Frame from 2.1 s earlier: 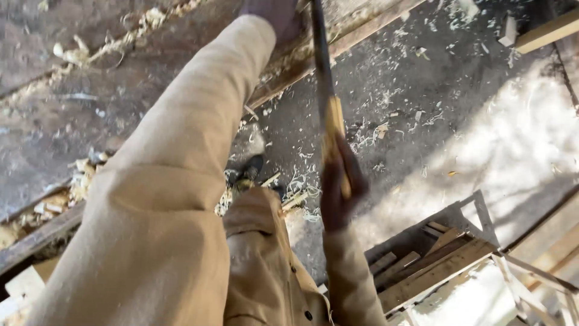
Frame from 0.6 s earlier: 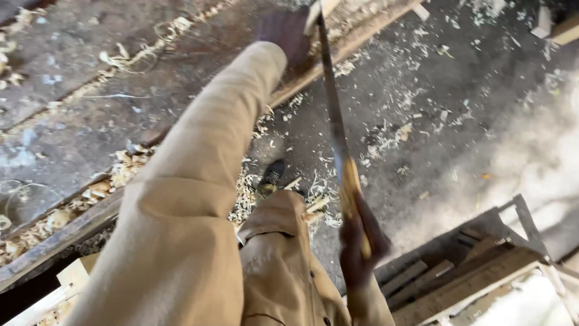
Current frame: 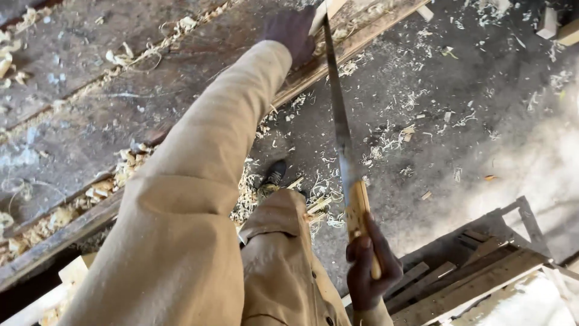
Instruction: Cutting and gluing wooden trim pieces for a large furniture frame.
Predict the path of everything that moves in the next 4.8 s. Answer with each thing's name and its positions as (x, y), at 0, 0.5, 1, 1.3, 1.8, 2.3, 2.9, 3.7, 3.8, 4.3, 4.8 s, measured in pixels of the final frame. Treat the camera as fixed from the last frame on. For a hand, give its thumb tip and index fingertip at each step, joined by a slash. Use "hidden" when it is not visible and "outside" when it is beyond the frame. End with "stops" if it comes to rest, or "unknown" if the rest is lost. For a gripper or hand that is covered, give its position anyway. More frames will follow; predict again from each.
wooden-handled hand saw: (342, 130) (342, 131) (344, 130) (332, 86) (330, 88) (333, 60) outside outside stops
short mitred wood piece: (318, 22) (317, 20) (322, 24) (313, 16) (315, 19) (315, 19) (253, 78) outside outside outside outside
long pale wood strip: (337, 5) (337, 5) (337, 5) (337, 5) (337, 5) (337, 5) (337, 5) outside outside outside (98, 66)
left hand: (307, 36)/(308, 11) (307, 39)/(311, 13) (314, 36)/(316, 10) (304, 34)/(308, 3) (307, 36)/(306, 15) (309, 37)/(306, 19) (259, 69)/(259, 45) outside outside outside (89, 73)/(76, 56)
right hand: (367, 228)/(371, 208) (364, 232)/(363, 211) (358, 223)/(360, 207) (353, 190)/(355, 171) (352, 205)/(356, 186) (360, 175)/(364, 155) (340, 18)/outside outside outside outside outside

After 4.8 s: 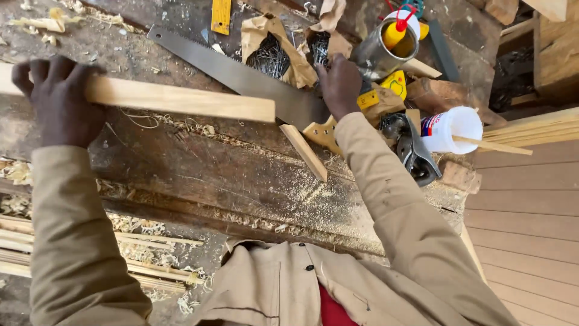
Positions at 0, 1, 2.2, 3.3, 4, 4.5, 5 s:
short mitred wood piece: (304, 152) (304, 152) (299, 173) stops
long pale wood strip: (113, 91) (153, 90) stops
green claw hammer: hidden hidden (364, 136) (357, 195) (380, 207) (354, 196) (344, 195)
steel nail: hidden (308, 133) hidden hidden hidden (323, 178) (323, 178)
left hand: (95, 96)/(100, 81) (307, 135)/(312, 128) (293, 159)/(298, 158) (329, 173)/(325, 173) (326, 176)/(322, 176) (341, 216)/(348, 211) (318, 226)/(320, 228)
right hand: (316, 67)/(328, 67) (315, 133)/(313, 134) (381, 139)/(386, 142) (358, 231)/(356, 236) (367, 235)/(363, 239) (334, 224)/(337, 226) (322, 220)/(327, 226)

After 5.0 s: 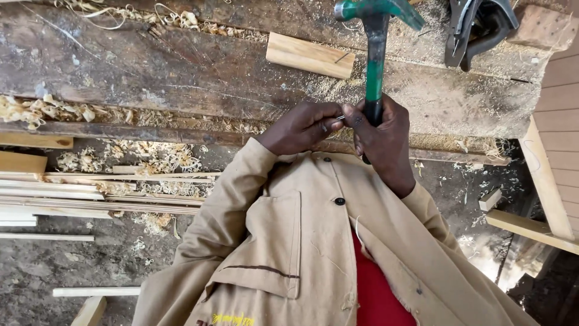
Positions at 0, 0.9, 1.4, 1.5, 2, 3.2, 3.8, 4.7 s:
short mitred wood piece: (310, 56) (307, 57) (310, 53) (309, 53) (312, 52) (305, 52) (289, 66) (362, 51)
green claw hammer: (375, 71) (338, 71) (328, 65) (337, 60) (331, 62) (407, 68) stops
steel nail: (342, 58) (342, 55) (342, 54) hidden hidden hidden (308, 90) hidden
steel nail: (339, 118) (279, 33) hidden hidden hidden (296, 31) (280, 40) hidden
left hand: (343, 117)/(347, 120) (280, 36)/(283, 37) (288, 34)/(288, 35) (288, 34)/(290, 33) (287, 36)/(287, 35) (337, 58)/(324, 58) (300, 68)/(258, 47) (350, 36)/(367, 37)
right hand: (347, 108)/(355, 115) (331, 106)/(350, 116) (336, 93)/(342, 112) (340, 91)/(343, 109) (345, 88)/(351, 99) outside outside outside

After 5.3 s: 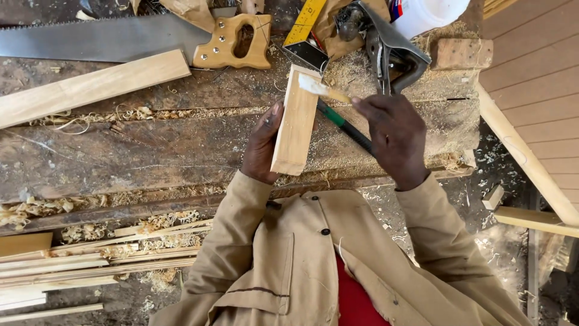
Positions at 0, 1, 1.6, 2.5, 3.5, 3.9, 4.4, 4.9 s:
short mitred wood piece: (296, 120) (301, 118) (300, 109) (291, 103) (276, 120) (285, 112) (294, 108) (303, 110)
thin wooden glue stick: (342, 97) (349, 95) (334, 123) (331, 102) (459, 4) (470, 22) (388, 80) (362, 104)
left hand: (278, 110)/(301, 98) (281, 109)/(296, 87) (280, 103)/(291, 86) (272, 91)/(291, 77) (254, 110)/(271, 96) (267, 100)/(284, 87) (276, 94)/(296, 83) (286, 93)/(304, 83)
right hand: (371, 110)/(358, 99) (383, 113)/(369, 94) (366, 130)/(348, 114) (364, 108)/(346, 98) (468, 1)/outside (480, 30)/(473, 20) (401, 89)/(394, 84) (384, 110)/(372, 98)

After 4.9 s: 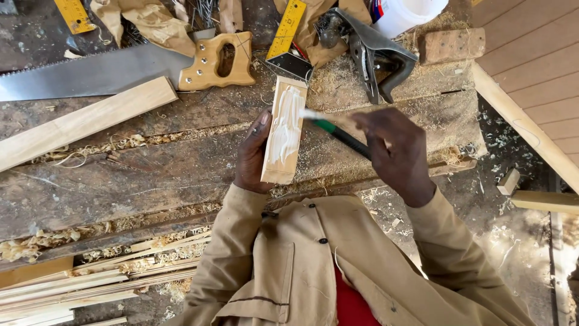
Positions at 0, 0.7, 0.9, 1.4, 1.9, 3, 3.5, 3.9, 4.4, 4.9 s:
short mitred wood piece: (284, 130) (278, 113) (278, 110) (277, 112) (274, 112) (295, 134) (308, 130) (302, 122) (309, 125) (316, 131)
thin wooden glue stick: (342, 120) (321, 155) (317, 141) (310, 148) (319, 137) (336, 114) (347, 104) (347, 108) (344, 116) (352, 117)
left hand: (265, 117)/(283, 103) (254, 103)/(278, 93) (259, 103)/(279, 89) (258, 104)/(280, 96) (253, 104)/(275, 91) (277, 128)/(292, 109) (295, 136)/(304, 110) (296, 138)/(297, 109) (306, 133)/(308, 110) (311, 137)/(314, 109)
right hand: (365, 123)/(351, 114) (349, 157)/(333, 148) (345, 153)/(329, 139) (336, 159)/(318, 146) (347, 148)/(330, 138) (354, 127)/(344, 113) (362, 130)/(356, 113) (370, 131)/(363, 112) (357, 140)/(350, 122) (367, 140)/(357, 125)

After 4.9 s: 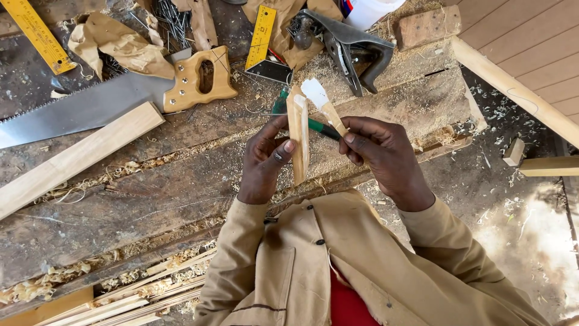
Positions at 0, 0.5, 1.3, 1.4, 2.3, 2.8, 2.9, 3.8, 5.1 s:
short mitred wood piece: (299, 135) (284, 130) (257, 115) (257, 119) (247, 116) (245, 116) (243, 115) (228, 114) (247, 114)
thin wooden glue stick: (332, 116) (323, 139) (342, 137) (336, 138) (309, 148) (315, 137) (306, 142) (299, 146) (314, 151)
left hand: (294, 142)/(295, 113) (286, 136)/(283, 111) (245, 114)/(251, 120) (241, 117)/(249, 129) (219, 116)/(242, 99) (215, 113)/(238, 89) (216, 111)/(240, 89) (201, 122)/(223, 105) (217, 105)/(241, 87)
right hand: (350, 136)/(338, 123) (346, 150)/(328, 141) (348, 153)/(340, 138) (345, 153)/(338, 137) (326, 161)/(318, 148) (333, 144)/(325, 133) (329, 150)/(319, 138) (321, 160)/(310, 145) (335, 150)/(323, 140)

